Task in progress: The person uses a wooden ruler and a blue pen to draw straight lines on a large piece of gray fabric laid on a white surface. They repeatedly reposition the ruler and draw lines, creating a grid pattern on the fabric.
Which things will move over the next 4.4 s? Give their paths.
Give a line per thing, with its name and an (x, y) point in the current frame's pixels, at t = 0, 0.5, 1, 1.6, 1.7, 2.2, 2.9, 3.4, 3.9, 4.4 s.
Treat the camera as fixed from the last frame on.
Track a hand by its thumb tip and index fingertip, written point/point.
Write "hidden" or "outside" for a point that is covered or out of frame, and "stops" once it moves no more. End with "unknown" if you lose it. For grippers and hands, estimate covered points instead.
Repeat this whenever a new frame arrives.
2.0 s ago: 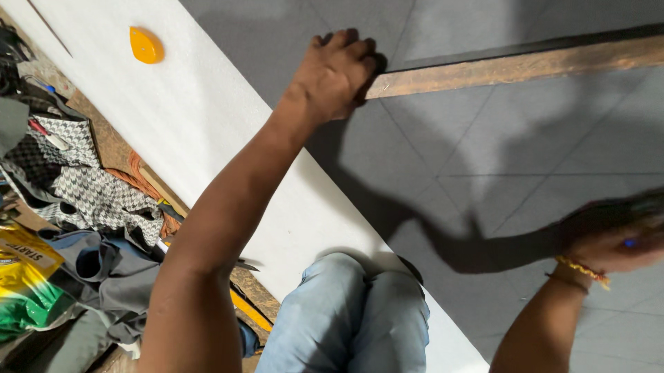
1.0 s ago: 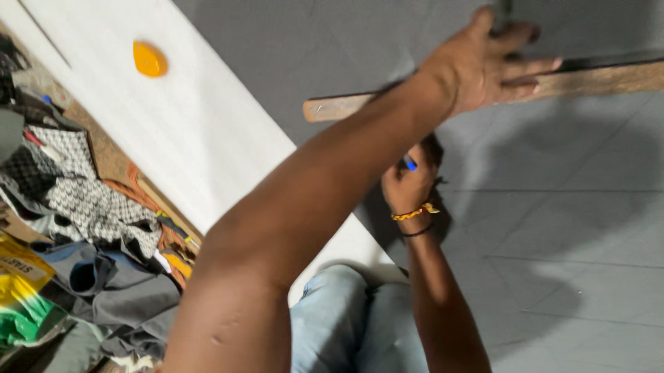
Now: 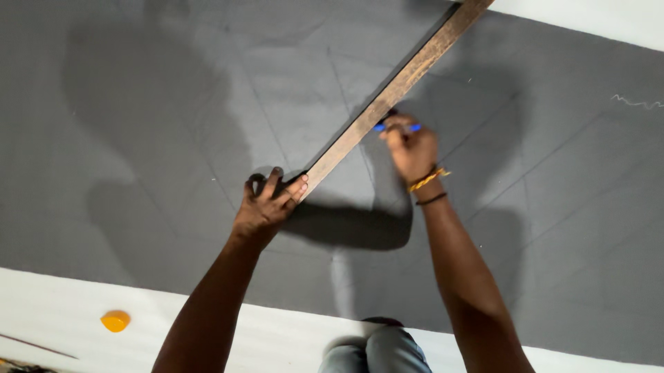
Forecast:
long wooden ruler: (368, 119) (369, 119) (364, 126) (339, 154) (336, 157) (335, 161) (338, 150) (255, 121) (271, 127) (265, 139)
blue pen: (397, 127) (416, 118) (397, 131) (327, 201) (289, 240) (345, 212) (374, 176) (376, 178) (378, 177) (383, 174)
left hand: (281, 207)/(305, 184) (282, 209)/(304, 187) (282, 208)/(305, 186) (272, 214)/(305, 186) (267, 217)/(304, 188) (263, 225)/(304, 191) (289, 208)/(275, 189) (200, 198)/(190, 175) (206, 216)/(193, 189) (196, 234)/(159, 214)
right hand: (396, 129)/(389, 127) (413, 106)/(415, 100) (392, 129)/(390, 126) (321, 201)/(326, 191) (285, 242)/(292, 225) (339, 209)/(341, 201) (361, 182)/(366, 169) (361, 186)/(366, 172) (362, 187)/(367, 172) (368, 183)/(377, 166)

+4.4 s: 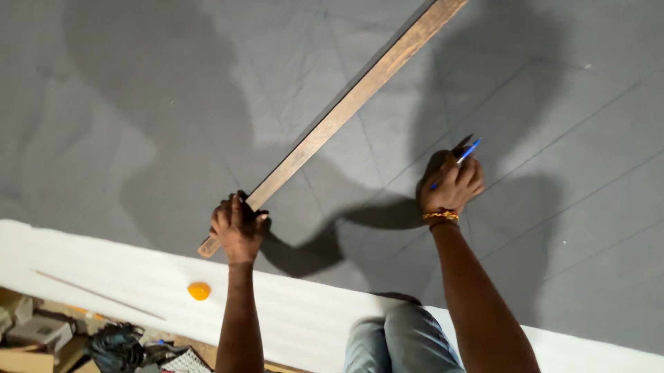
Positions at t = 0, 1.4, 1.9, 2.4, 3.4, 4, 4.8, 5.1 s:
long wooden ruler: (334, 120) (341, 123) (313, 148) (324, 139) (343, 130) (358, 121) (338, 138) (337, 138)
blue pen: (460, 161) (477, 147) (313, 135) (359, 158) (415, 159) (402, 119) (269, 261) (274, 255)
left hand: (267, 213)/(236, 193) (236, 239)/(228, 228) (237, 240)/(227, 228) (245, 236)/(214, 217) (297, 178)/(327, 148) (298, 177)/(326, 154) (286, 174)/(328, 149) (278, 176)/(328, 146)
right hand: (442, 169)/(454, 152) (439, 155)/(443, 139) (329, 157)/(306, 144) (353, 174)/(342, 156) (414, 161)/(412, 152) (395, 116)/(397, 109) (262, 244)/(271, 224) (247, 251)/(248, 234)

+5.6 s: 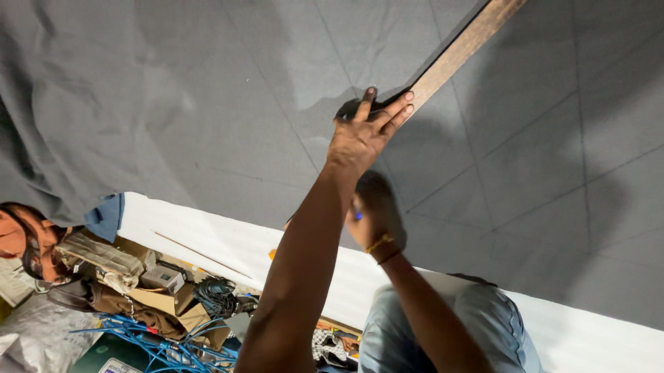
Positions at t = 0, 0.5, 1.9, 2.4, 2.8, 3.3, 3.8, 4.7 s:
long wooden ruler: (427, 86) (437, 67) (401, 66) (340, 53) (328, 72) (319, 82) (318, 94) (346, 65)
blue pen: (357, 214) (439, 106) (504, 85) (506, 82) (527, 67) (537, 57) (541, 56) (520, 67)
left hand: (358, 137)/(409, 104) (359, 138)/(403, 106) (336, 146)/(322, 119) (292, 134)/(281, 111) (272, 146)/(249, 125) (248, 193)/(220, 184) (258, 193)/(238, 184) (260, 193)/(247, 186)
right hand: (343, 206)/(344, 198) (432, 97)/(437, 99) (481, 102)/(485, 83) (481, 100)/(487, 79) (504, 79)/(531, 55) (521, 64)/(534, 42) (533, 60)/(539, 39) (493, 86)/(504, 61)

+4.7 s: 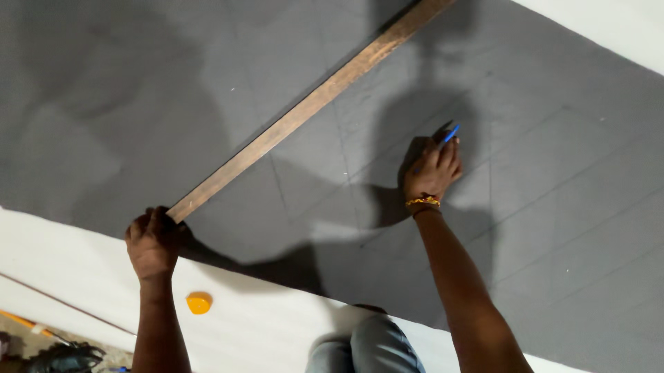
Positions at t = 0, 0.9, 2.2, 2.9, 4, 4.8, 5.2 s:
long wooden ruler: (303, 112) (283, 115) (280, 127) (290, 120) (296, 117) (316, 100) (317, 100)
blue pen: (444, 143) (348, 95) (358, 87) (364, 85) (234, 227) (350, 98) (429, 43)
left hand: (178, 224)/(163, 212) (164, 220)/(154, 217) (172, 221)/(159, 204) (191, 204)/(160, 177) (240, 162)/(269, 144) (236, 163)/(253, 145) (237, 157)/(256, 143)
right hand: (425, 153)/(433, 137) (321, 110)/(339, 85) (337, 106)/(343, 89) (343, 109)/(350, 88) (219, 224)/(222, 220) (348, 93)/(347, 93) (429, 33)/(424, 45)

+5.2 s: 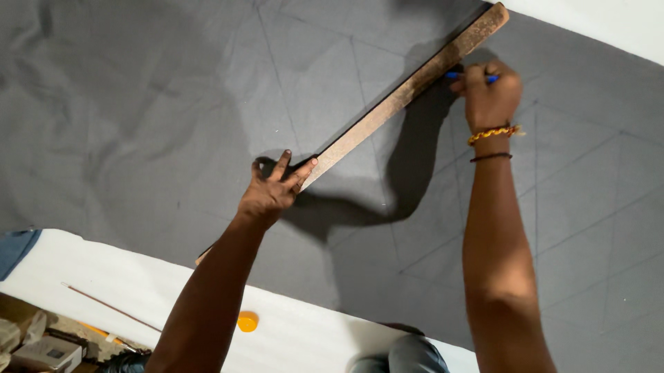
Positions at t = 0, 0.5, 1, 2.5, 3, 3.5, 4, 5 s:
long wooden ruler: (358, 134) (359, 132) (359, 134) (367, 128) (349, 130) (286, 98) (271, 100) (294, 180)
blue pen: (472, 77) (444, 102) (355, 173) (411, 131) (412, 136) (412, 136) (427, 122) hidden
left hand: (282, 190)/(299, 175) (280, 192)/(293, 178) (291, 192)/(300, 173) (285, 192)/(302, 176) (313, 170)/(301, 148) (261, 142)/(244, 113) (283, 162)/(255, 137) (239, 217)/(221, 199)
right hand: (472, 67)/(468, 79) (446, 98)/(443, 97) (349, 175)/(352, 172) (390, 146)/(398, 132) (388, 152)/(399, 134) (389, 151)/(400, 133) (396, 135)/(420, 115) (415, 179)/(445, 146)

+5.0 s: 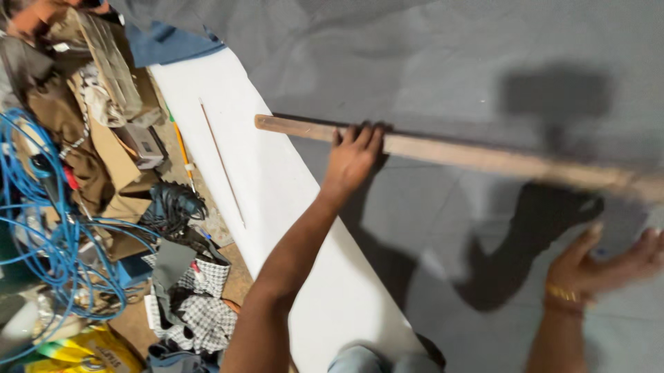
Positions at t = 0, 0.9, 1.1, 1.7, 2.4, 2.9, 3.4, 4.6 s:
long wooden ruler: (456, 153) (381, 183) (379, 180) (372, 174) (366, 174) (365, 174) (416, 180) (434, 179)
blue pen: hidden (491, 311) (490, 313) (490, 316) (484, 336) (489, 335) (526, 323) (546, 323)
left hand: (383, 150)/(382, 125) (367, 147)/(332, 116) (362, 143)/(332, 114) (357, 144)/(330, 117) (344, 146)/(315, 123) (346, 145)/(316, 121) (382, 166)/(366, 139) (464, 280)/(465, 249)
right hand: (575, 233)/(638, 224) (461, 322)/(480, 311) (462, 322)/(480, 312) (460, 324)/(479, 315) (455, 344)/(472, 335) (459, 341)/(478, 332) (492, 330)/(503, 317) (503, 336)/(524, 318)

